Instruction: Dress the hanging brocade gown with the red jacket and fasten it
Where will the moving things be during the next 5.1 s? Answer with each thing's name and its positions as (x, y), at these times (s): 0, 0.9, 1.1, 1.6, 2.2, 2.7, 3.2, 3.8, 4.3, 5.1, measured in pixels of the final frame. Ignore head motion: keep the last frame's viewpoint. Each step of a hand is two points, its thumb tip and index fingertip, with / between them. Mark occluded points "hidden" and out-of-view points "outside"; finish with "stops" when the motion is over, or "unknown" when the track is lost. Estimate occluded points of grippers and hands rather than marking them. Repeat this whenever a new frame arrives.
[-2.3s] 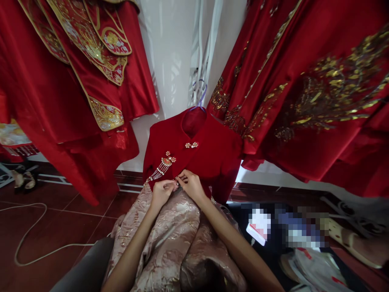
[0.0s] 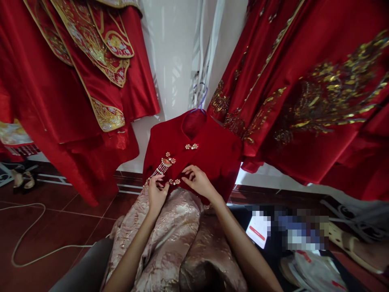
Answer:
red velvet jacket: (198, 159) (197, 160) (197, 160) (198, 159) (198, 159) (202, 161) (203, 161) (198, 164) (197, 130) (151, 172)
pink brocade gown: (179, 239) (179, 239) (179, 239) (179, 239) (179, 239) (179, 239) (179, 239) (179, 239) (179, 239) (182, 222)
left hand: (168, 183)/(164, 177) (176, 186)/(172, 185) (176, 186)/(172, 186) (171, 160)/(173, 161) (173, 159)/(175, 160) (193, 152)/(191, 149) (196, 150)/(194, 147) (178, 135)/(181, 128) (156, 133)/(154, 117) (158, 150)/(157, 140)
right hand: (184, 179)/(184, 174) (178, 185)/(178, 182) (178, 185)/(178, 182) (188, 192)/(185, 186) (188, 193)/(185, 187) (203, 192)/(199, 186) (199, 190)/(195, 185) (186, 136)/(196, 130) (213, 137)/(226, 139) (235, 135)/(233, 137)

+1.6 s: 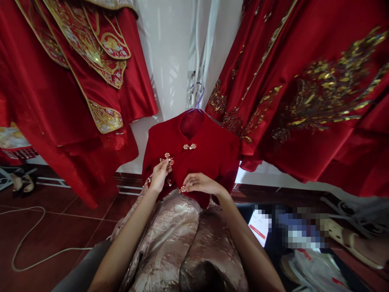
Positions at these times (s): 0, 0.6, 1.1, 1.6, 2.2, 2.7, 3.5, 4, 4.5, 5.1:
red velvet jacket: (195, 159) (195, 159) (198, 161) (200, 161) (194, 164) (193, 130) (147, 173) stops
pink brocade gown: (177, 241) (177, 241) (177, 241) (177, 241) (177, 241) (177, 241) (181, 222) (181, 221) (180, 224) (180, 226)
left hand: (169, 161)/(171, 161) (172, 160)/(174, 161) (191, 152)/(189, 149) (194, 150)/(192, 147) (176, 136)/(179, 128) (154, 133)/(151, 117) (157, 151)/(155, 141) (162, 124)/(163, 127) (149, 140)/(149, 142) (197, 155)/(194, 159)
right hand: (187, 192)/(184, 186) (186, 193)/(183, 187) (202, 191)/(198, 186) (198, 189)/(194, 185) (184, 136)/(193, 130) (211, 136)/(224, 138) (232, 134)/(231, 136) (234, 132)/(232, 133) (236, 156)/(236, 157) (238, 153)/(236, 152)

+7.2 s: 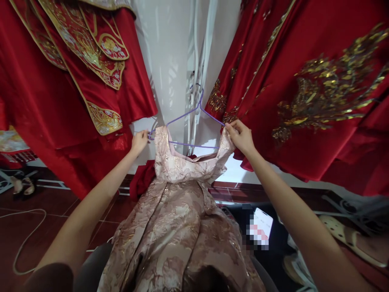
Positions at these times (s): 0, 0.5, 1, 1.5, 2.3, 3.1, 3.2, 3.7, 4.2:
red velvet jacket: (143, 178) (141, 169) (157, 157) (160, 158) (167, 150) (192, 141) (193, 142) (194, 141) (194, 156)
purple wire hanger: (196, 122) (196, 122) (197, 122) (196, 122) (195, 122) (197, 108) stops
left hand: (150, 134)/(152, 137) (148, 147)/(146, 148) (183, 113)/(180, 113) (183, 128)/(178, 128) (177, 129)/(173, 127) (180, 133)/(177, 132) (181, 134)/(178, 132) (179, 133)/(177, 132) (187, 140)/(191, 139)
right hand: (227, 125)/(229, 131) (227, 125)/(228, 131) (225, 128)/(226, 136) (206, 130)/(205, 138) (212, 129)/(212, 123) (226, 133)/(225, 135) (216, 127)/(216, 132) (207, 137)/(206, 144) (201, 140)/(194, 144)

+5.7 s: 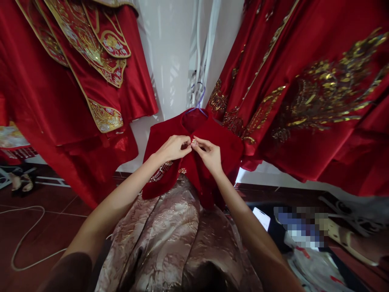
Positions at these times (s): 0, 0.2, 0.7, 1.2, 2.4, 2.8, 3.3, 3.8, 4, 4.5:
red velvet jacket: (195, 161) (195, 161) (197, 158) (197, 153) (199, 158) stops
left hand: (190, 147)/(189, 149) (190, 148)/(189, 150) (185, 151)/(192, 151) (172, 162)/(167, 158) (173, 159)/(172, 156) (171, 160)/(170, 158) (168, 180)/(168, 177) (172, 187)/(173, 182) (173, 185)/(172, 181) (172, 183)/(172, 180)
right hand: (193, 146)/(194, 138) (194, 146)/(193, 138) (200, 167)/(202, 149) (212, 150)/(215, 145) (175, 157)/(177, 151) (174, 158)/(175, 151) (183, 181)/(184, 175) (180, 186)/(182, 184) (176, 181)/(178, 179) (176, 180)/(176, 179)

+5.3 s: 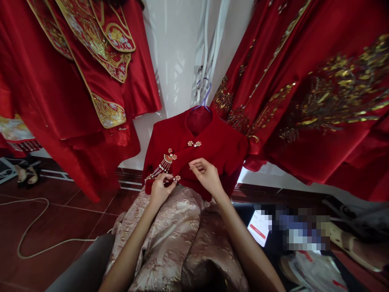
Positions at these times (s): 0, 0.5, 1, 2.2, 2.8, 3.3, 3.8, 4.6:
red velvet jacket: (199, 156) (200, 158) (199, 158) (200, 159) (200, 159) (200, 159) (197, 161) (198, 129)
left hand: (175, 182)/(174, 180) (176, 180)/(174, 180) (174, 163)/(174, 166) (197, 153)/(196, 148) (196, 146)/(194, 144) (198, 148)/(197, 146) (193, 138)/(194, 135) (165, 134)/(163, 115)
right hand: (192, 166)/(191, 166) (180, 178)/(179, 176) (184, 181)/(187, 179) (191, 187)/(196, 185) (195, 189)/(199, 185) (192, 191)/(193, 187) (199, 135)/(198, 130) (224, 128)/(233, 131)

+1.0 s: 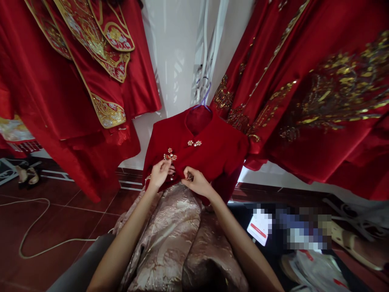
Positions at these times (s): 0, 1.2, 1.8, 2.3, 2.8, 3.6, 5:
red velvet jacket: (199, 157) (200, 158) (200, 159) (200, 159) (197, 161) (198, 129) (149, 174)
pink brocade gown: (181, 238) (181, 238) (181, 238) (181, 238) (181, 238) (181, 238) (184, 219)
left hand: (174, 163)/(174, 166) (197, 152)/(196, 148) (196, 146)/(194, 144) (198, 148)/(197, 146) (193, 138)/(193, 135) (165, 134)/(163, 114) (154, 131)/(153, 137)
right hand: (184, 181)/(187, 179) (191, 187)/(196, 185) (195, 189)/(199, 184) (192, 191)/(193, 187) (199, 135)/(198, 129) (224, 127)/(233, 131) (249, 137)/(248, 137)

